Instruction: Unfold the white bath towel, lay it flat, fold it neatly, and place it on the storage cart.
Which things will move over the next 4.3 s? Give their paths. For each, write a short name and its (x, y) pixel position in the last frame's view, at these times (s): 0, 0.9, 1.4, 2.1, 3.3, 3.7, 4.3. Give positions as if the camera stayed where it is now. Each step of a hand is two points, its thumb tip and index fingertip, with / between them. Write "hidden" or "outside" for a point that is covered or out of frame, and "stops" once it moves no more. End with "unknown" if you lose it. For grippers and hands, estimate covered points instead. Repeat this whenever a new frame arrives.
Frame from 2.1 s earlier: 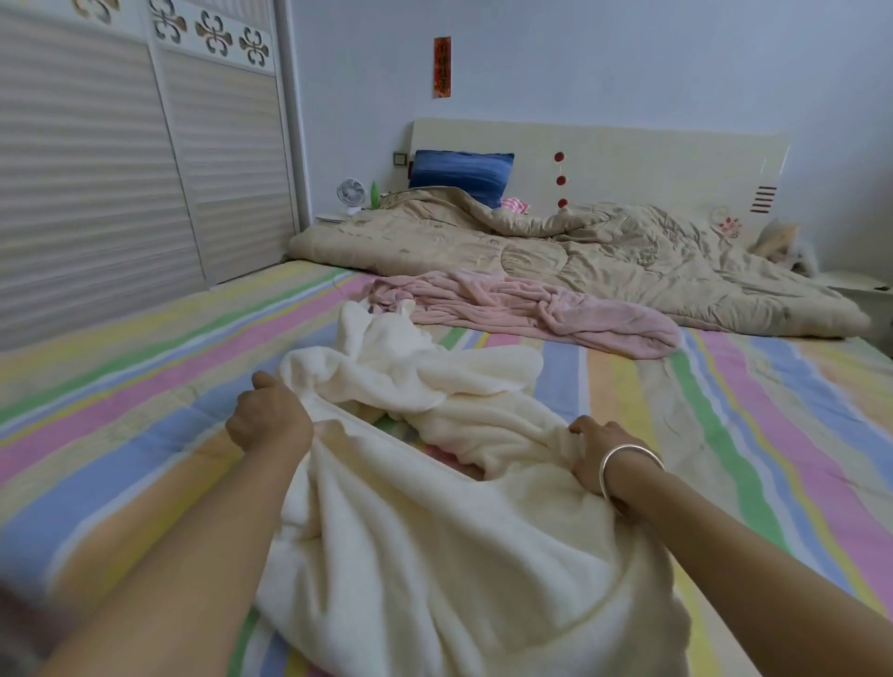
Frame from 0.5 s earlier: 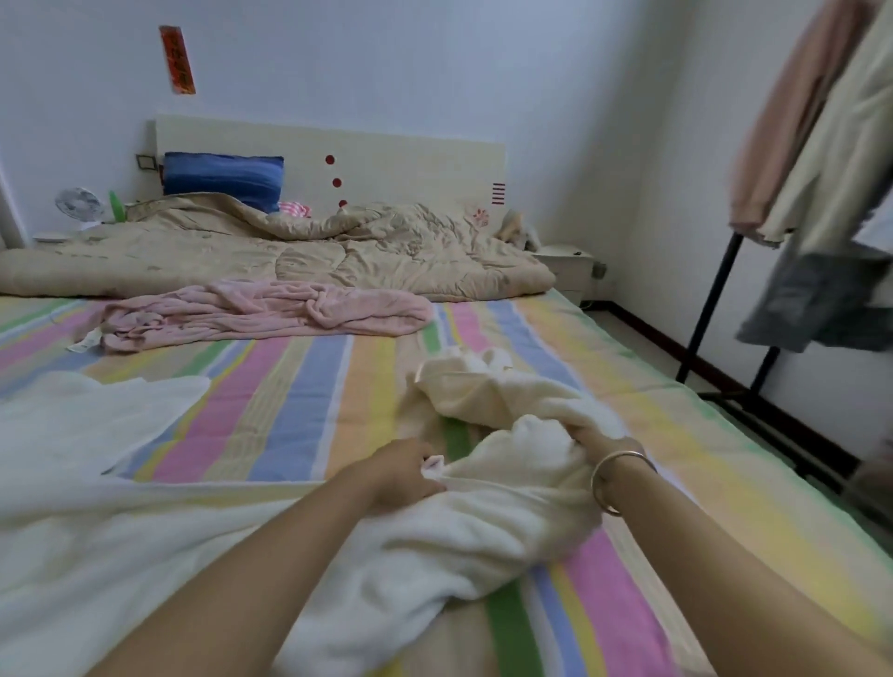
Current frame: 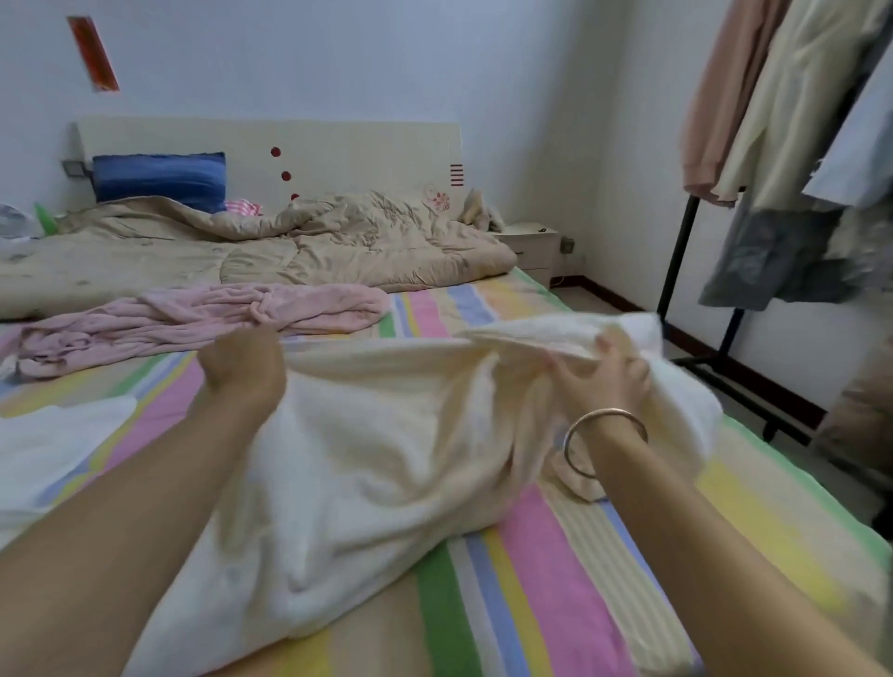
white bath towel: (349, 482) (447, 442) (535, 506) (492, 485) (424, 411) (422, 433) (413, 478)
left hand: (250, 341)/(252, 335) (402, 346)/(401, 343) unknown
right hand: (548, 350)/(603, 332) (556, 361)/(558, 342) (618, 426)/(649, 480) (568, 433)/(574, 416) (622, 404)/(611, 379) (693, 428)/(667, 402) (716, 548)/(750, 548)

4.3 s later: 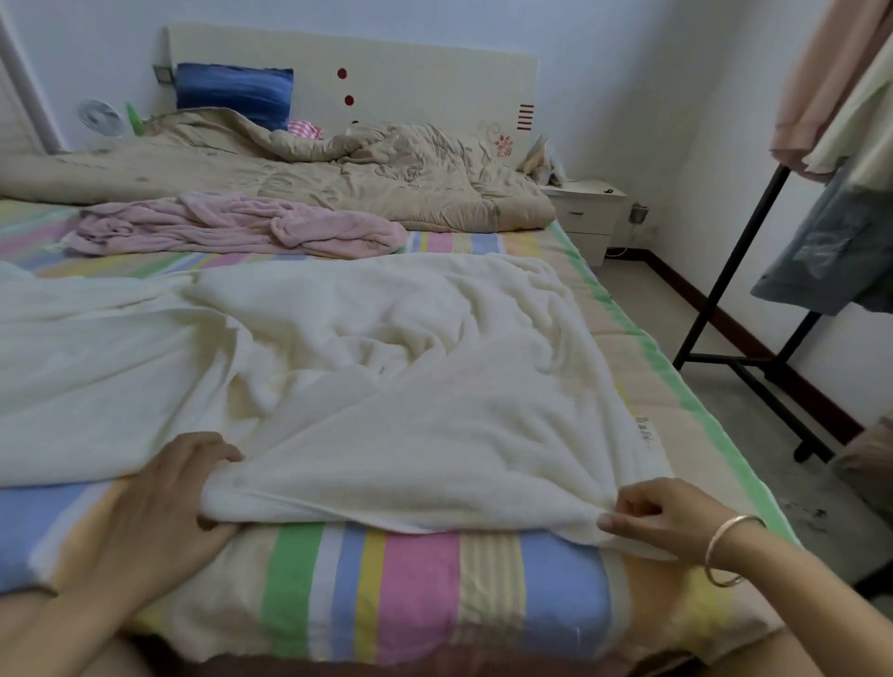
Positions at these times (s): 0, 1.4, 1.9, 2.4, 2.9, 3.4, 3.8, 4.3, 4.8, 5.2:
white bath towel: (300, 384) (357, 404) (375, 410) (387, 407) (388, 364) (414, 361) (386, 385) (373, 335) (418, 352) (435, 344)
left hand: (233, 519)/(237, 471) (401, 514)/(338, 535) (453, 624)/(433, 610) (501, 460)/(489, 484) (511, 342)/(509, 327) (538, 329)/(531, 312) (539, 335)/(527, 321) (492, 280)/(487, 272) (455, 279)/(455, 272) (475, 253)/(475, 242)
right hand: (595, 524)/(638, 535) (756, 512)/(761, 555) (794, 547)/(801, 576) (743, 474)/(736, 492) (594, 329)/(601, 345) (627, 330)/(634, 342) (619, 321)/(627, 332) (559, 281)/(567, 298) (541, 269)/(529, 266) (570, 255)/(561, 248)

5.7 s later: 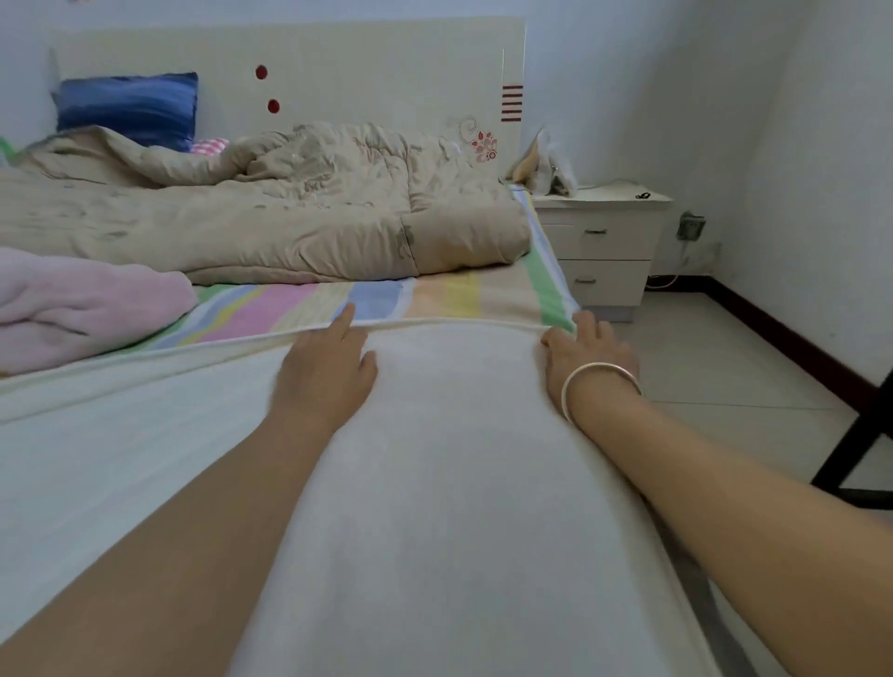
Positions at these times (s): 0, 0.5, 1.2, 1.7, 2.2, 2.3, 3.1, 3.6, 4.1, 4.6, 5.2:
white bath towel: (342, 510) (126, 654) hidden hidden hidden hidden hidden hidden hidden hidden hidden
left hand: (363, 363)/(357, 343) outside/(390, 641) unknown
right hand: (562, 349)/(554, 336) outside unknown

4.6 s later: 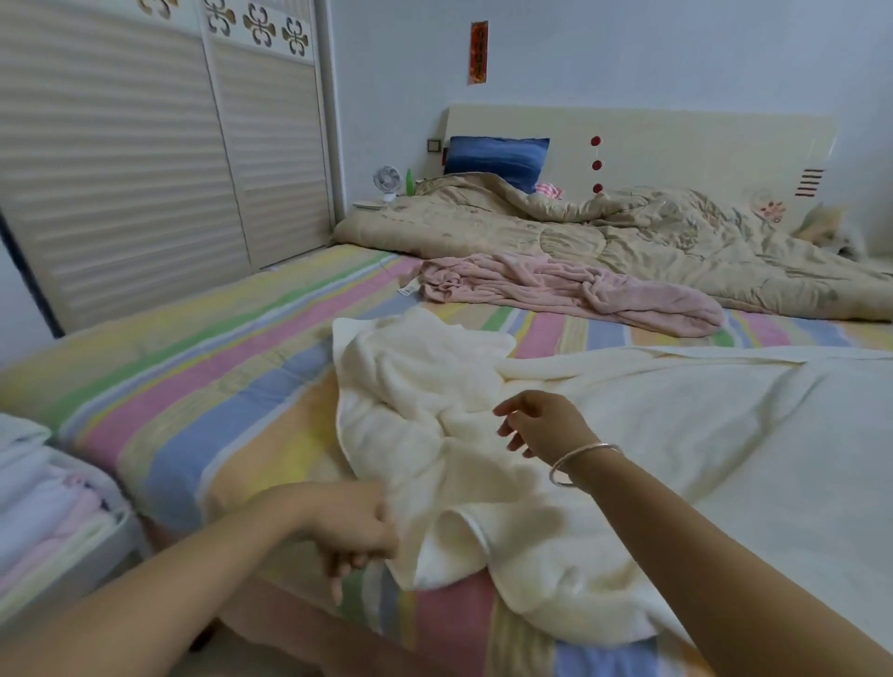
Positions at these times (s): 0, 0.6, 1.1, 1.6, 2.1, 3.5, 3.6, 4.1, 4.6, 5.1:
white bath towel: (642, 447) (500, 449) (485, 422) (433, 401) (277, 357) (300, 380) (302, 379) (336, 393) (411, 426) (402, 432)
left hand: (397, 547)/(371, 549) (351, 352)/(324, 353) (369, 335)/(354, 308) (340, 354)/(343, 343) (135, 325)/(141, 314) (61, 352)/(66, 332) (86, 353)/(90, 336) (259, 452)/(275, 429) (245, 529)/(260, 507) (264, 515)/(254, 517)
right hand: (523, 419)/(497, 417) (401, 346)/(410, 365) (444, 329)/(459, 326) (422, 319)/(429, 317) (228, 293)/(234, 270) (145, 430)/(133, 395) (181, 438)/(165, 390) (337, 472)/(347, 457) (373, 555)/(366, 524) (356, 547)/(362, 544)

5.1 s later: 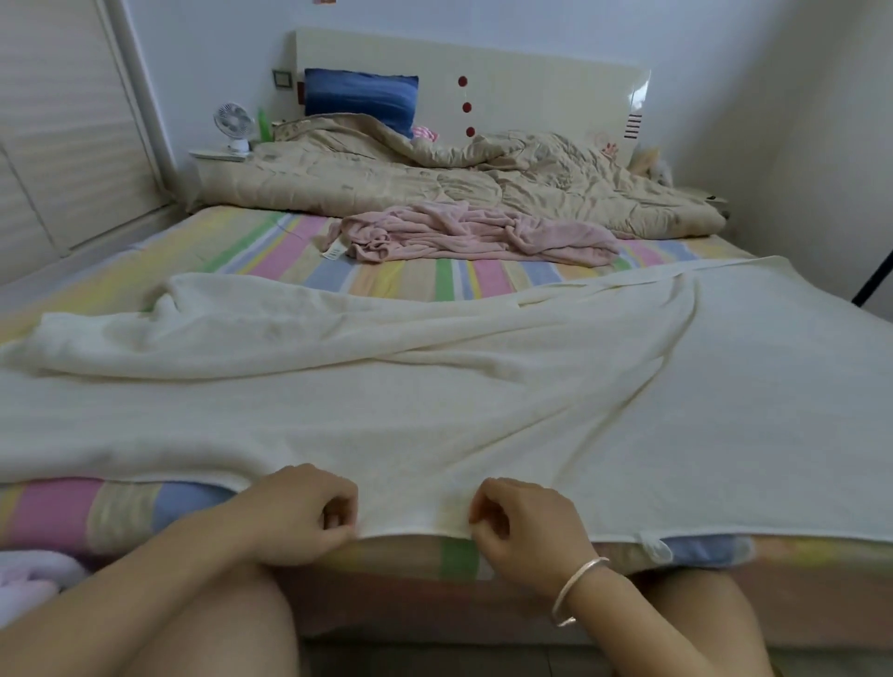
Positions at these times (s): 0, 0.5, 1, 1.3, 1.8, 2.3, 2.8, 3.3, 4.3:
white bath towel: (467, 398) (339, 381) (220, 374) (169, 383) (229, 359) (249, 354) (236, 288) (242, 279) (230, 277)
left hand: (357, 525)/(346, 530) outside outside outside outside (192, 307)/(177, 304) (177, 235)/(159, 240) (169, 247)/(165, 257) (154, 252)/(150, 262)
right hand: (478, 519)/(475, 514) (167, 411)/(159, 412) (70, 397)/(101, 373) (20, 372)/(37, 371) (116, 347)/(107, 347) (237, 274)/(253, 271) (217, 219)/(227, 223) (237, 206)/(250, 210) (226, 224)/(217, 203)

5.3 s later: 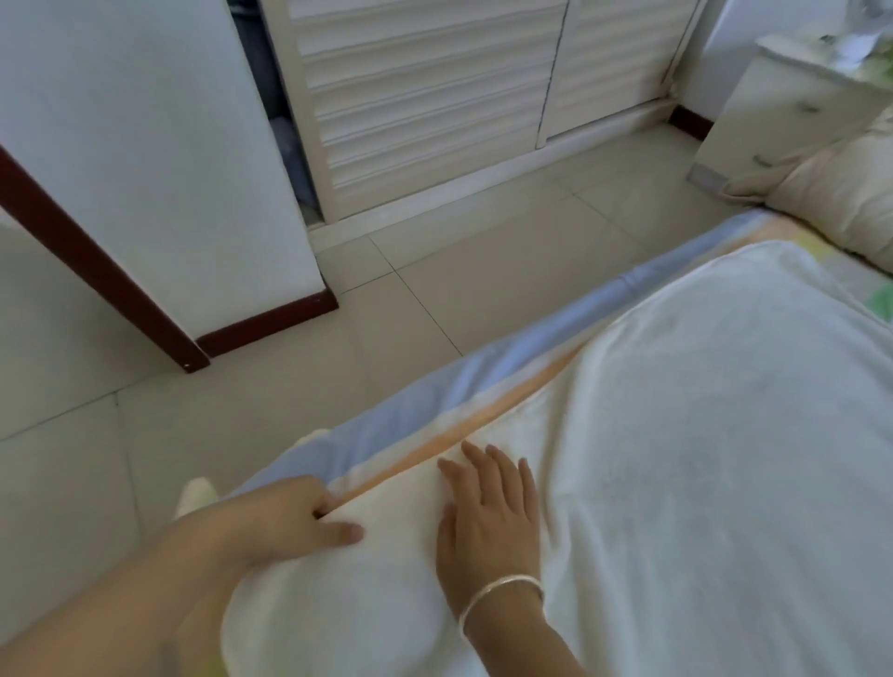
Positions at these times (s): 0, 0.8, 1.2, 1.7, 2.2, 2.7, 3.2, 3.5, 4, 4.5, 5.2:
white bath towel: (684, 489) (737, 632) outside outside outside outside outside outside outside outside outside
left hand: (362, 522)/(314, 541) (415, 569)/(436, 500) outside outside outside outside outside outside outside outside outside
right hand: (459, 514)/(446, 476) outside/(539, 623) outside unknown

